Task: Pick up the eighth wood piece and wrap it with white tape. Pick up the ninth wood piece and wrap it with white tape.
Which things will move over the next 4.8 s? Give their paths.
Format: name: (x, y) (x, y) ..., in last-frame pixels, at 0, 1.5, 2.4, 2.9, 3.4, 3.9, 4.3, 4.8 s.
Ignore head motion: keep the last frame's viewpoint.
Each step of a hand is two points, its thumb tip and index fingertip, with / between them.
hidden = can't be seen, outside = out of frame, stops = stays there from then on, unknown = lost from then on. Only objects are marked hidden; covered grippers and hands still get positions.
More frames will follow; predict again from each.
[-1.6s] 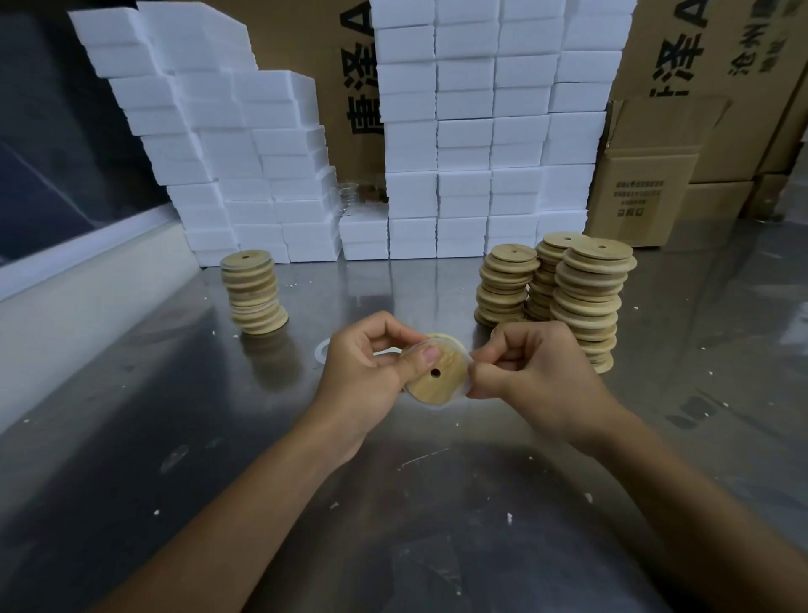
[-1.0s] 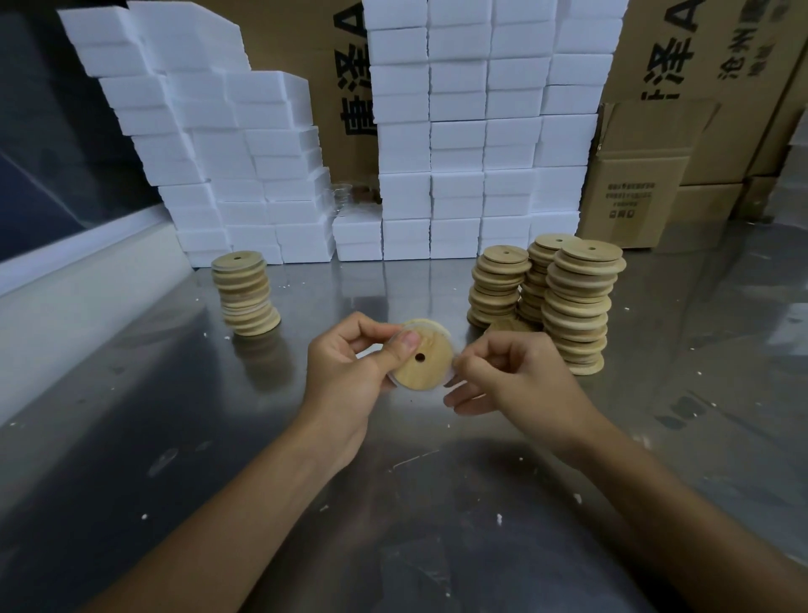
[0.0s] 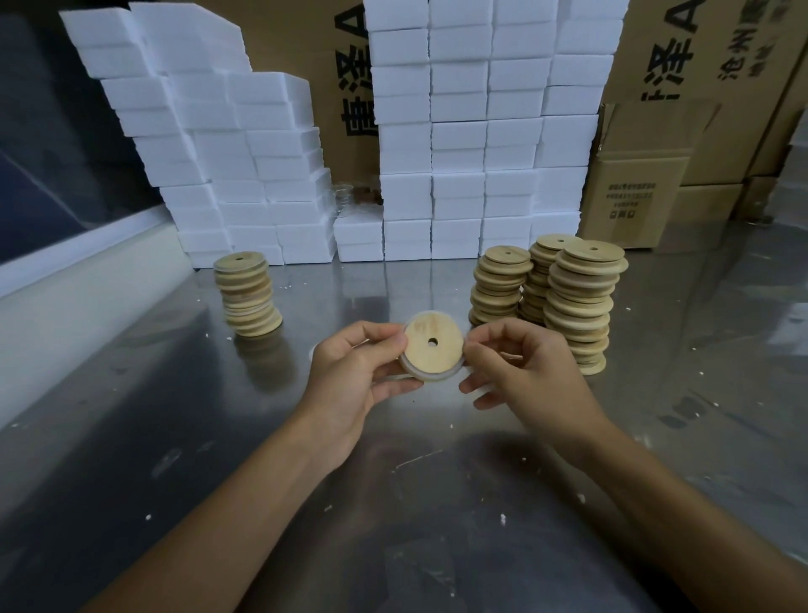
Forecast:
round wooden lid with hole: (432, 344) (319, 328) (240, 346) stops
round wooden lid with hole: (511, 327) (511, 327) (511, 337) (498, 346) (498, 350) (498, 350) (498, 350) (472, 337)
white silicone ring: (432, 350) (319, 335) (240, 350) stops
white silicone ring: hidden hidden hidden hidden hidden hidden (374, 359) (385, 326)
left hand: (405, 342)/(407, 338) (346, 344)/(307, 326) (265, 344)/(208, 344) (380, 368)/(386, 361) (361, 373)/(364, 377) (382, 363)/(376, 358) (369, 365)/(369, 368) (357, 320)/(356, 313)
right hand: (467, 347)/(462, 349) (476, 338)/(463, 345) (499, 367)/(502, 326) (485, 368)/(510, 354) (479, 369)/(496, 345) (479, 366)/(499, 340) (477, 367)/(498, 341) (454, 361)/(472, 331)

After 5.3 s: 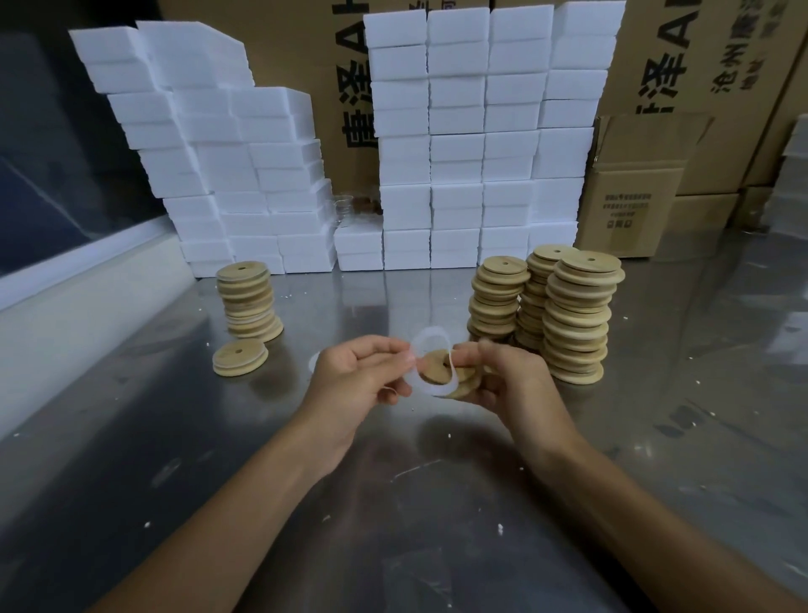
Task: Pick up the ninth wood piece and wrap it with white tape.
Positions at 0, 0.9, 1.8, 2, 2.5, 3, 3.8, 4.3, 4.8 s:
round wooden lid with hole: (448, 372) (440, 377) (440, 386) (436, 384) (430, 379) (429, 382) (419, 373) stops
white silicone ring: (432, 361) (437, 376) (440, 381) (436, 380) (432, 376) (429, 381) (419, 373) stops
left hand: (410, 358)/(414, 354) (421, 369)/(422, 351) (427, 369)/(425, 355) (423, 366)/(422, 352) (417, 362)/(416, 350) (414, 366)/(420, 352) (405, 350)/(417, 343) (417, 368)/(422, 352) (416, 361)/(428, 330)
right hand: (469, 345)/(445, 362) (451, 365)/(455, 367) (460, 352)/(460, 366) (457, 356)/(456, 367) (457, 361)/(455, 374) (455, 375)/(453, 381) (449, 384)/(450, 389) (456, 361)/(452, 370) (456, 368)/(453, 377)

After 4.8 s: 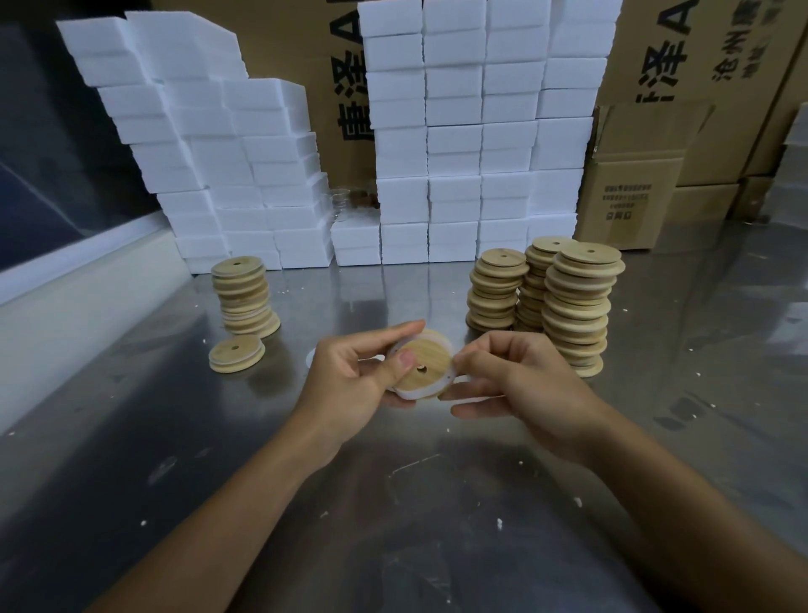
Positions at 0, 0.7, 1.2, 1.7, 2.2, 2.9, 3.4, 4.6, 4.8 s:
round wooden lid with hole: (422, 365) (420, 356) (415, 372) (415, 373) (422, 378) (425, 385) (413, 364) (418, 364) (426, 364)
white silicone ring: (422, 365) (420, 356) (418, 368) (417, 370) (424, 378) (429, 384) (416, 361) (418, 362) (426, 362)
left hand: (414, 356)/(425, 324) (414, 350)/(411, 319) (424, 361)/(423, 348) (416, 359)/(422, 352) (432, 375)/(424, 364) (431, 377)/(432, 366) (415, 356)/(419, 345) (423, 364)/(409, 348) (422, 356)/(423, 326)
right hand: (453, 362)/(451, 371) (454, 354)/(451, 364) (449, 361)/(447, 373) (449, 369)/(447, 379) (454, 358)/(448, 368) (461, 370)/(461, 381) (448, 361)/(448, 370) (451, 358)/(451, 349) (455, 350)/(447, 344)

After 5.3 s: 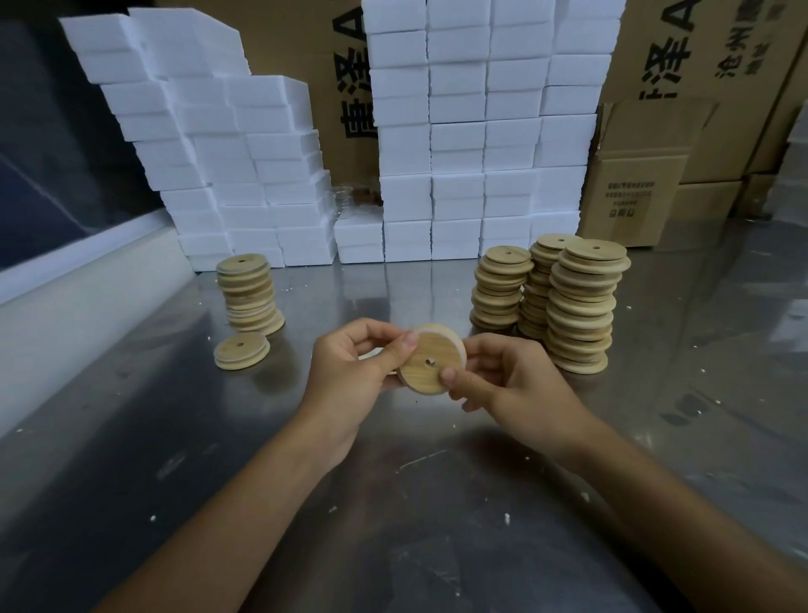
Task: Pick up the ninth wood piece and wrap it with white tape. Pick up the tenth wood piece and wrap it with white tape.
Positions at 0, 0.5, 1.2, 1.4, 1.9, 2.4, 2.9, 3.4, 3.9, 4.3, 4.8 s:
round wooden lid with hole: (431, 360) (367, 322) (234, 338) (244, 341) stops
round wooden lid with hole: hidden hidden hidden (513, 358) (509, 358) (496, 368) (444, 400) (429, 410) (432, 406) (436, 371) (461, 355)
white silicone ring: (432, 358) (367, 328) (234, 343) (244, 345) stops
white silicone ring: hidden hidden hidden hidden hidden (376, 357) (423, 363) (458, 365) (443, 372) (434, 378) (433, 379)
left hand: (417, 337)/(405, 341) (344, 319)/(341, 314) (207, 324)/(202, 340) (219, 332)/(217, 339) (382, 382)/(370, 370) (369, 364)/(365, 374) (400, 342)/(406, 328) (452, 403)/(427, 344) (461, 430)/(429, 384) (460, 409)/(441, 341) (426, 363)/(431, 350)
right hand: (442, 372)/(439, 359) (476, 334)/(471, 338) (496, 333)/(491, 342) (492, 354)/(494, 341) (502, 373)/(513, 354) (484, 375)/(509, 344) (438, 419)/(453, 367) (468, 348)/(460, 370) (464, 348)/(450, 364) (449, 366)/(438, 373) (446, 369)/(445, 367)

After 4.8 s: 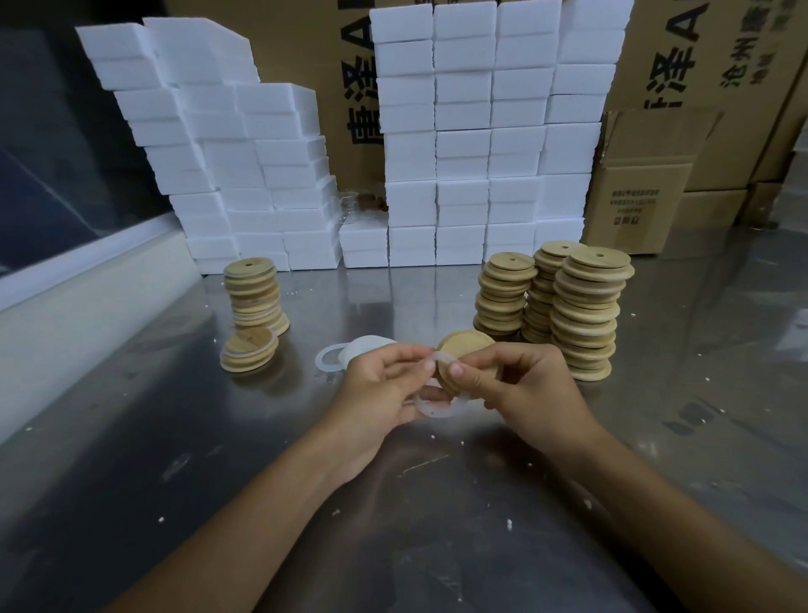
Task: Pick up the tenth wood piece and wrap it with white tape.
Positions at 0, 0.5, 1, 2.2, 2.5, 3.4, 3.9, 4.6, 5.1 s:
round wooden lid with hole: (465, 360) (482, 360) (463, 374) (444, 376) (439, 374) (435, 371) (427, 382) (427, 372) (438, 371)
white silicone ring: (437, 384) (425, 370) (437, 384) (446, 368) (440, 366) (435, 366) (426, 378) (427, 369) (438, 369)
left hand: (430, 368)/(434, 355) (404, 352)/(409, 352) (429, 356)/(425, 363) (429, 358)/(428, 341) (422, 357)/(423, 337) (424, 364)/(427, 342) (438, 361)/(439, 359) (428, 355)/(433, 349) (440, 363)/(431, 361)
right hand: (450, 374)/(448, 372) (466, 342)/(487, 360) (453, 360)/(464, 345) (467, 349)/(463, 358) (464, 358)/(463, 366) (464, 374)/(463, 377) (454, 372)/(454, 384) (459, 374)/(461, 380) (467, 359)/(463, 371)

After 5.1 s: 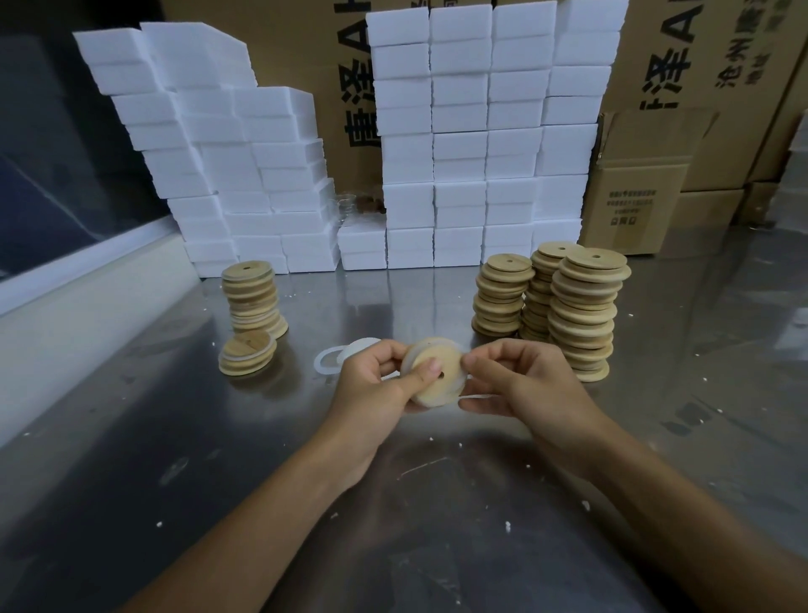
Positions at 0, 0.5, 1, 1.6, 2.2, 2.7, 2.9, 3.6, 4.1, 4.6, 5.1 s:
round wooden lid with hole: (436, 373) (433, 386) (425, 367) (434, 371) (426, 374) (425, 369) (426, 370) (431, 382) (426, 387) (424, 380) (424, 379)
left hand: (438, 366)/(429, 364) (444, 376)/(444, 368) (439, 360)/(433, 350) (451, 369)/(429, 370) (434, 370)/(433, 360) (430, 360)/(430, 339) (437, 351)/(428, 347) (428, 355)/(437, 349) (423, 355)/(442, 344) (415, 347)/(436, 342) (413, 345)/(434, 341)
right hand: (465, 361)/(460, 373) (467, 386)/(465, 389) (460, 376)/(458, 382) (467, 361)/(463, 369) (466, 380)/(467, 390) (457, 373)/(458, 381) (458, 374)/(458, 379) (454, 365)/(448, 364) (458, 373)/(458, 376) (456, 376)/(456, 378) (461, 380)/(459, 381)

